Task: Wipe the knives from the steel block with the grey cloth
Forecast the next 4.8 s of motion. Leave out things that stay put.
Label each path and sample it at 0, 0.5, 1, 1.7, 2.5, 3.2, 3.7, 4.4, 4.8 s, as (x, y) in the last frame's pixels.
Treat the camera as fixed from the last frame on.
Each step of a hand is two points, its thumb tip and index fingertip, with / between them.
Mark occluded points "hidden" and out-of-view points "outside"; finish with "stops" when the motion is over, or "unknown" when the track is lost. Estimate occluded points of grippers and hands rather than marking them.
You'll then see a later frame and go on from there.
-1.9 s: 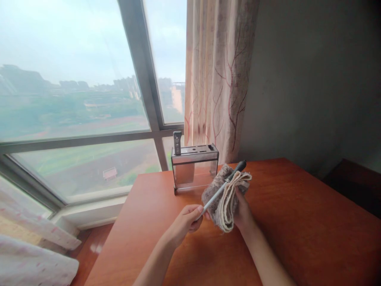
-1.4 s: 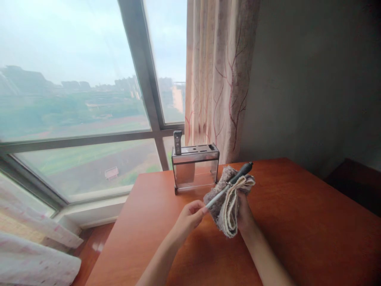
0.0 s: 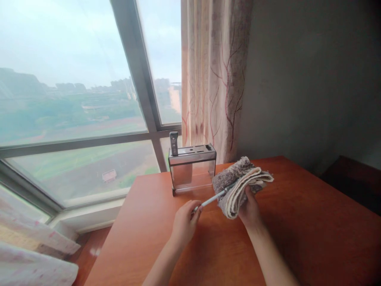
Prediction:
folded grey cloth: (239, 187) (237, 189) (234, 189) stops
left hand: (203, 208)/(203, 212) (201, 207)/(199, 218) (199, 207)/(199, 206) (198, 207)/(199, 207) (197, 206)/(197, 207) (196, 205)/(196, 206) (195, 205)/(195, 205) (202, 208)/(202, 218) (206, 208)/(207, 220)
right hand: (246, 185)/(241, 180) (237, 187)/(236, 181) (235, 186)/(235, 179) (233, 186)/(232, 181) (232, 186)/(231, 181) (231, 186)/(230, 180) (231, 186)/(230, 181) (235, 185)/(234, 181) (233, 188)/(231, 184)

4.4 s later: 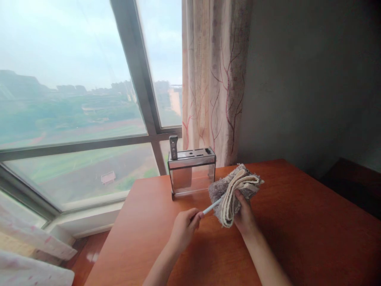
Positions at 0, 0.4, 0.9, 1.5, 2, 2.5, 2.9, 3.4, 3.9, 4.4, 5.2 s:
black-handled honing steel: (214, 205) (216, 207) (212, 206) (217, 214) (212, 206) (211, 212) (209, 205) (212, 210) (209, 208) (209, 207) (208, 210)
folded grey cloth: (234, 194) (232, 196) (231, 194) (236, 199) (231, 195) (229, 196) (227, 198) (228, 201) (224, 200) stops
left hand: (202, 213)/(202, 224) (206, 214)/(208, 225) (202, 213)/(203, 218) (210, 219)/(208, 234) (203, 214)/(205, 220) (207, 216)/(209, 226) (203, 213)/(202, 217) (206, 215)/(208, 229) (206, 214)/(206, 226) (207, 214)/(208, 224) (207, 216)/(206, 222)
right hand: (236, 190)/(234, 185) (233, 193)/(232, 188) (235, 189)/(232, 185) (240, 195)/(231, 193) (232, 192)/(229, 188) (235, 192)/(228, 190) (227, 196)/(227, 189) (229, 198)/(228, 192) (223, 197)/(225, 189) (226, 193)/(227, 189) (226, 193)/(225, 191)

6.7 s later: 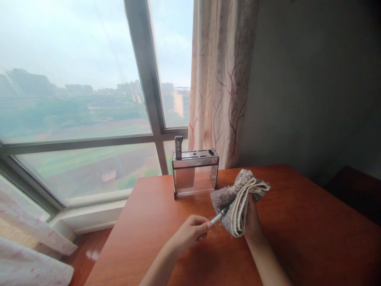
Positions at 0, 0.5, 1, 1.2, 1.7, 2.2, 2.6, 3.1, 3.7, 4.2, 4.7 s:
black-handled honing steel: (214, 221) (208, 210) (212, 216) (215, 219) (206, 209) (201, 208) (207, 214) (214, 217) (211, 223) (203, 211) (211, 214)
folded grey cloth: (239, 200) (235, 197) (233, 197) (233, 197) (232, 197) (234, 195) (239, 195) (236, 199) (227, 208) (220, 202) (226, 201)
left hand: (213, 223)/(215, 233) (204, 215)/(204, 219) (211, 217)/(212, 231) (211, 218)/(216, 235) (206, 212)/(204, 220) (197, 210)/(198, 211) (205, 216)/(205, 226) (216, 219)/(214, 230) (213, 217)/(215, 234) (205, 214)/(204, 221) (211, 216)/(211, 229)

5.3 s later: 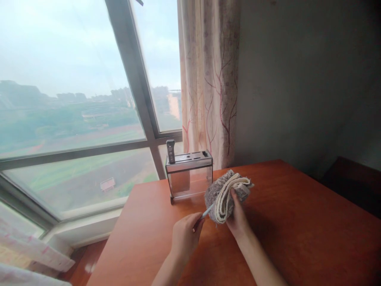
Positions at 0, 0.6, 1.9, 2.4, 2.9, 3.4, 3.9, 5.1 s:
black-handled honing steel: (207, 212) (209, 202) (217, 200) (200, 210) (198, 208) (196, 209) (204, 209) (178, 116)
folded grey cloth: (226, 196) (223, 203) (215, 222) (204, 235) (204, 236) (203, 237) hidden (204, 230)
left hand: (204, 220)/(206, 223) (203, 213)/(206, 222) (192, 201)/(196, 205) (201, 190)/(203, 191) (195, 181)/(197, 183) (198, 183)/(192, 187) (205, 188)/(207, 189) (179, 99)/(175, 96)
right hand: (232, 190)/(225, 187) (230, 192)/(216, 193) (215, 201)/(211, 202) (206, 215)/(199, 209) (203, 218)/(199, 209) (203, 222)/(198, 216) unknown

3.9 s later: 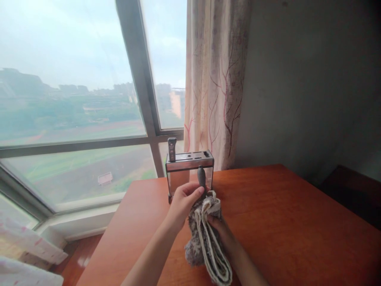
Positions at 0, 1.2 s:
black-handled honing steel: (203, 211) (182, 114)
left hand: (205, 189)/(208, 190) (184, 96)/(180, 92)

